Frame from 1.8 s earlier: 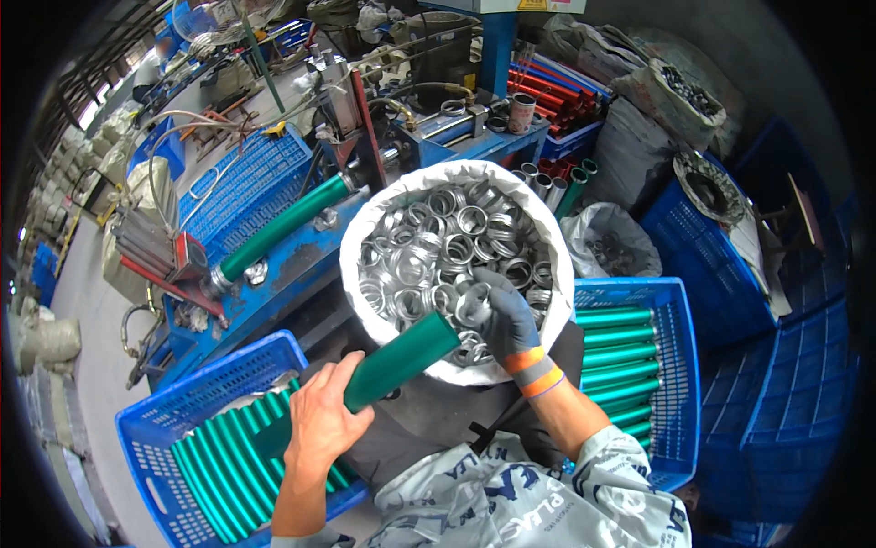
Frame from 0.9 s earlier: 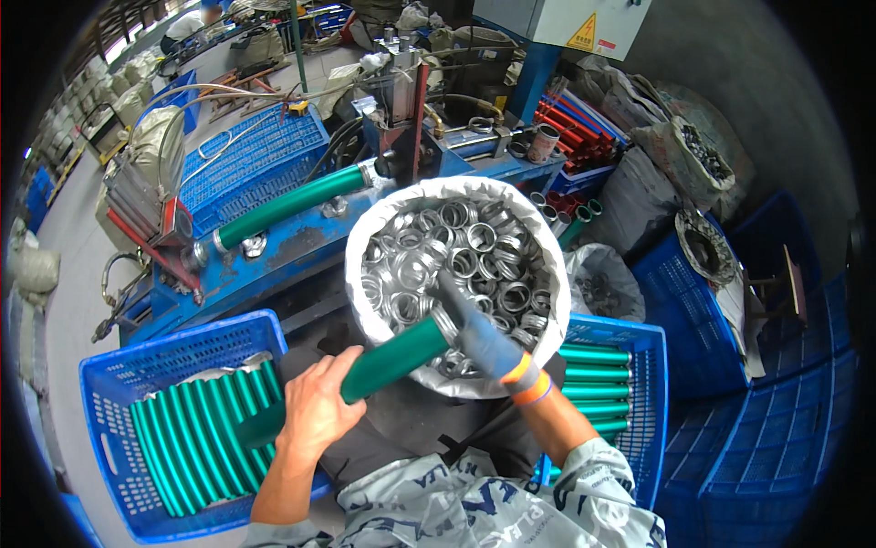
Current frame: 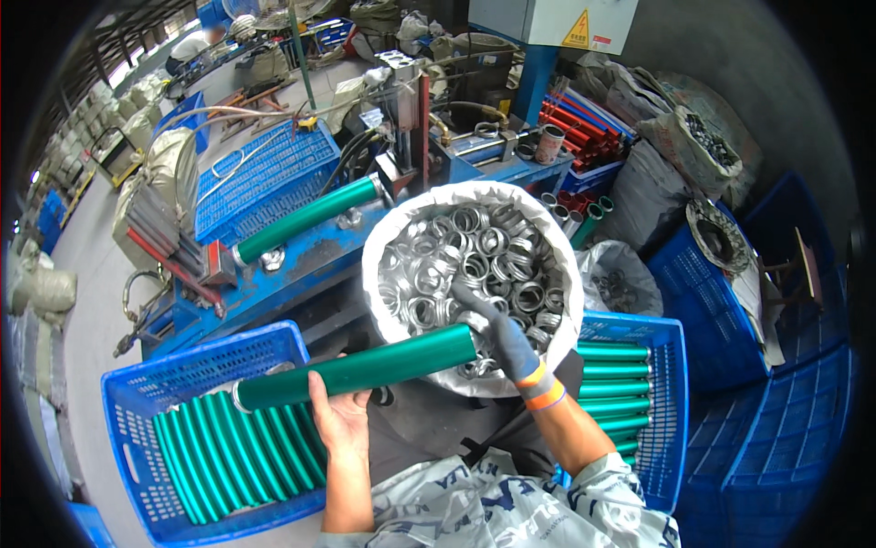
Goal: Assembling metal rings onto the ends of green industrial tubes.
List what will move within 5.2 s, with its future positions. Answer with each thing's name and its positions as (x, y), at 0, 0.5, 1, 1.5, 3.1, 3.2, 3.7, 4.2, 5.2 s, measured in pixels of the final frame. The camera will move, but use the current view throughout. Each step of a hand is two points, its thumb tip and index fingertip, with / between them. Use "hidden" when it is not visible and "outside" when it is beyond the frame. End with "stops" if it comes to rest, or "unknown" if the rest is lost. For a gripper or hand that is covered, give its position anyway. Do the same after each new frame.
green metal tube: (356, 371) (348, 369) (309, 350) (279, 365) (307, 217) stops
green metal tube: (307, 216) (307, 216) (307, 216) (310, 209) (643, 413) (630, 427) (612, 451) hidden hidden
silver threaded metal ring: (239, 396) (233, 407) (232, 399) (207, 428) hidden hidden hidden hidden (238, 258)
silver threaded metal ring: (474, 326) (461, 326) (391, 294) (343, 302) hidden hidden hidden hidden (378, 187)
left hand: (310, 376)/(334, 360) (311, 378)/(329, 360) (267, 369)/(291, 351) (251, 386)/(263, 369) (288, 303)/(288, 301) (303, 309)/(299, 307) (324, 321)/(319, 317) (308, 341)/(302, 338) (255, 452)/(236, 452)
right hand: (482, 319)/(464, 287) (447, 338)/(456, 290) (410, 224)/(410, 202) (336, 190)/(330, 177) (628, 411)/(629, 418) (621, 423)/(621, 439) (593, 442)/(584, 458) (628, 401)/(630, 393) (469, 353)/(470, 325)

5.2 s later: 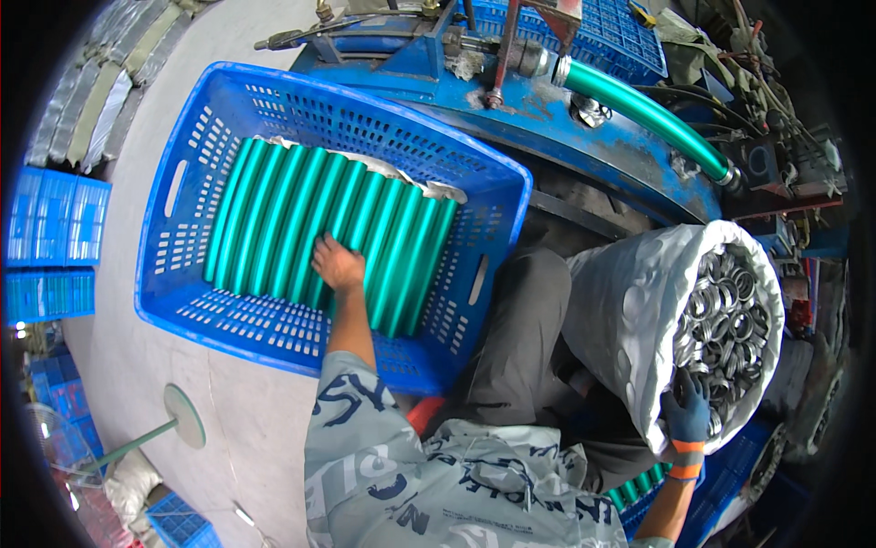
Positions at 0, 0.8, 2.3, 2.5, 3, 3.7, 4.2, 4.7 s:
green metal tube: (335, 233) (387, 236) (680, 404) (684, 405) (666, 414) (654, 396) (651, 390) (665, 389)
silver threaded metal ring: hidden hidden (736, 427) (727, 434) (723, 439) (723, 440) (712, 385) (671, 394)
silver threaded metal ring: hidden hidden (720, 459) (712, 463) (709, 471) (707, 472) (717, 409) (708, 435)
left hand: (356, 254)/(333, 238) (408, 267)/(364, 252) (655, 419)/(701, 388) (657, 422)/(703, 390) (636, 428)/(687, 398) (629, 407)/(677, 382) (627, 408)/(664, 374) (667, 404)/(677, 365)
right hand: (670, 396)/(687, 373) (676, 395)/(688, 373) (731, 449)/(738, 410) (714, 453)/(743, 412) (706, 464)/(736, 417) (710, 464)/(736, 416) (721, 414)/(713, 401) (693, 452)/(715, 419)

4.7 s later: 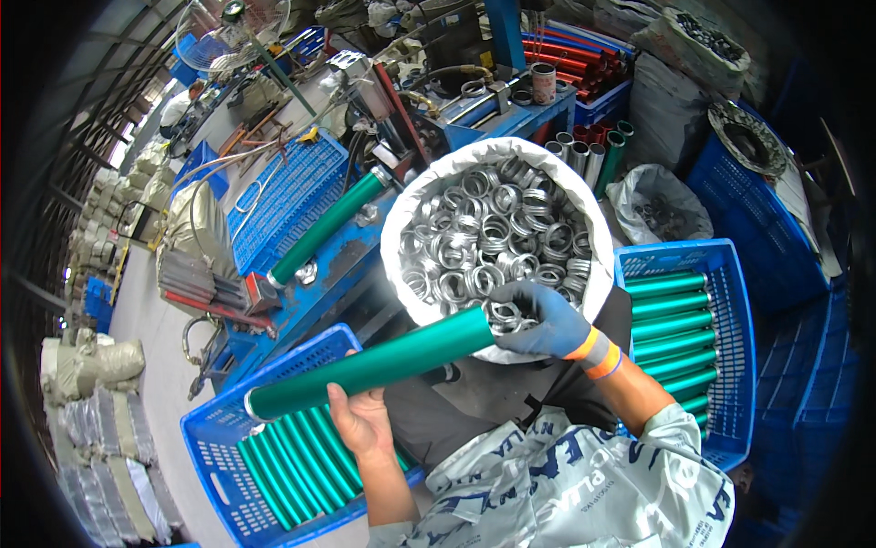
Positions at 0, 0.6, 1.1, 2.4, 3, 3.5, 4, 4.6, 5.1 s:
green metal tube: (370, 369) (369, 366) (352, 377) (412, 408) (406, 416) (412, 430) (435, 413) (266, 381) (273, 342)
silver threaded metal ring: (252, 404) (251, 406) (207, 377) (291, 382) (302, 386) (308, 402) (355, 379) (211, 422) (234, 405)
silver threaded metal ring: (502, 315) (486, 317) (538, 355) (545, 430) (559, 431) hidden hidden hidden (334, 277)
left hand: (330, 387)/(340, 361) (337, 383)/(341, 360) (351, 398)/(339, 338) (262, 385)/(289, 351) (287, 380)/(303, 360) (297, 410)/(310, 383) (327, 455)/(317, 328) (262, 400)/(278, 370) (276, 366)/(286, 353)
right hand: (502, 342)/(494, 300) (495, 337)/(485, 293) (527, 366)/(513, 323) (559, 406)/(533, 397) (565, 432)/(555, 413) (560, 431)/(540, 435) (548, 409)/(535, 410) (421, 216)/(401, 221) (352, 198)/(340, 186)

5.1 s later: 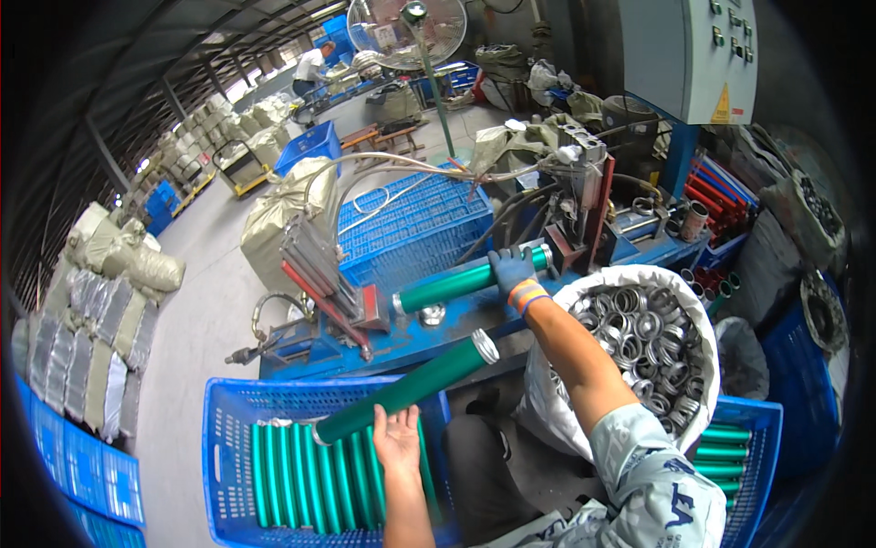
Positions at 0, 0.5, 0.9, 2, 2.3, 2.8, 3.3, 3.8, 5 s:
green metal tube: (469, 278) (694, 190) (797, 337) (735, 504) (720, 491) (682, 537) (682, 534) hidden hidden
green metal tube: (405, 390) (460, 285) (462, 283) stops
white sack of metal rings: (630, 359) (630, 359) (630, 359) (630, 359) (630, 359) (630, 359) (630, 359) (625, 371) (608, 368)
silver threaded metal ring: (398, 304) (589, 270) (831, 219) (785, 472) (770, 466) (729, 528) hidden hidden hidden
silver threaded metal ring: (546, 255) (630, 350) (700, 452) (677, 530) (666, 511) (633, 542) hidden hidden hidden
silver threaded metal ring: (319, 433) (367, 317) (382, 310) hidden hidden hidden hidden (385, 309) (385, 309)
silver threaded metal ring: (485, 347) (547, 254) (535, 258) hidden hidden hidden hidden (548, 261) (548, 261)
left hand: (374, 405)/(387, 395) (450, 289)/(444, 288) (453, 279)/(454, 288) (483, 387)/(476, 380) (473, 384)/(466, 378) (447, 397)/(438, 390) (464, 404)/(456, 397) (563, 355)/(534, 339) (514, 349)/(517, 351)
right hand: (503, 268)/(495, 251) (666, 274)/(670, 238) (754, 418)/(753, 369) (699, 526)/(720, 506) (700, 496)/(706, 493) (677, 534)/(671, 545) (678, 516)/(676, 530) (696, 342)/(705, 311) (696, 329)/(681, 324)

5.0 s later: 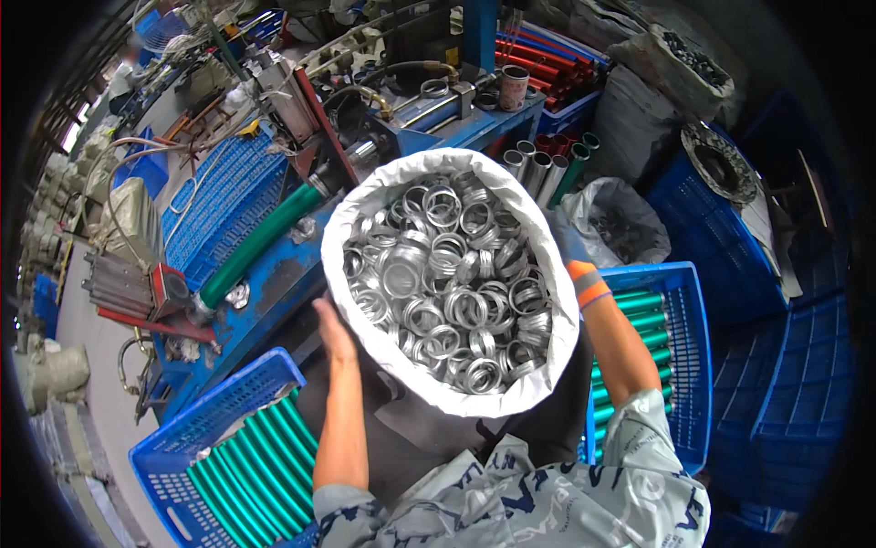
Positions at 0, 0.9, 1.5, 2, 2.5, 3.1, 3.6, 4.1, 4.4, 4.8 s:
white sack of metal rings: (449, 281) (418, 281) (433, 295) (441, 284) (435, 292) (455, 289) (450, 280) (435, 287) (441, 276) (449, 275)
left hand: (316, 301)/(335, 295) (280, 313)/(284, 309) (355, 386)/(366, 363) (366, 384)/(374, 367) (321, 361)/(326, 349) (330, 257)/(351, 262) (359, 212)/(351, 220) (330, 216)/(335, 222) (344, 289)/(324, 286) (328, 296)/(339, 291)
right hand: (552, 209)/(532, 206) (560, 253)/(559, 224) (576, 330)/(544, 317) (559, 341)/(550, 328) (596, 259)/(598, 242) (506, 165)/(497, 166) (439, 175)/(453, 170) (431, 148)/(443, 154) (510, 193)/(526, 195) (546, 193)/(553, 199)

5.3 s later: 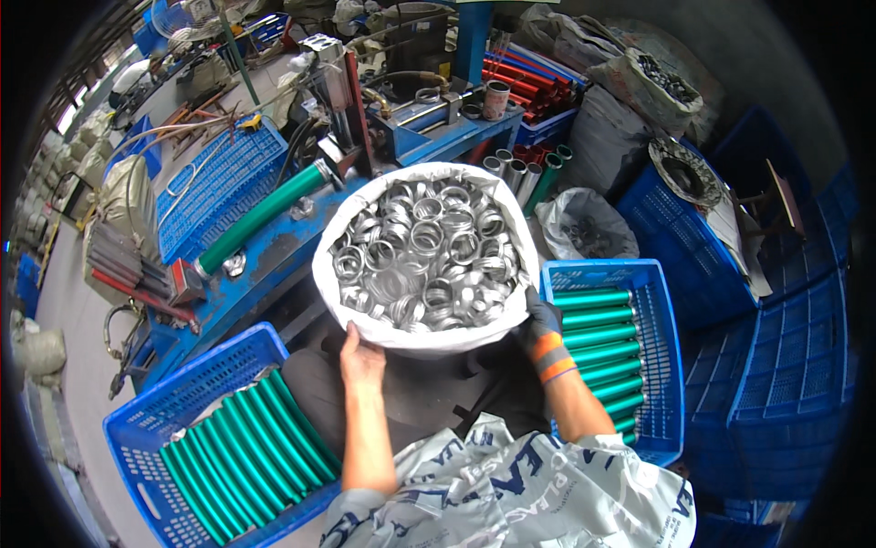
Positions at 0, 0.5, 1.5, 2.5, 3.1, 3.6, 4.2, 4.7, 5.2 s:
green metal tube: hidden hidden hidden (225, 408) (332, 345) (336, 374) (342, 379) (285, 368) (345, 351)
silver threaded metal ring: hidden hidden hidden hidden (447, 281) (442, 301) (431, 311) (181, 293) (233, 397)
silver threaded metal ring: hidden hidden hidden hidden hidden hidden hidden (477, 284) (459, 293)
left hand: (348, 324)/(358, 312) (346, 331)/(356, 314) (297, 374)/(269, 376) (261, 402)/(248, 405) (332, 366)/(313, 328) (343, 393)/(335, 346) (353, 396)/(343, 354) (319, 386)/(298, 344) (294, 365)/(313, 345)
right hand: (530, 290)/(523, 292) (536, 297)/(525, 293) (479, 283)/(480, 247) (466, 302)/(467, 292) (475, 263)/(440, 257) (429, 328)/(425, 264) (432, 319)/(427, 266) (480, 307)/(479, 296) (479, 284)/(451, 256)

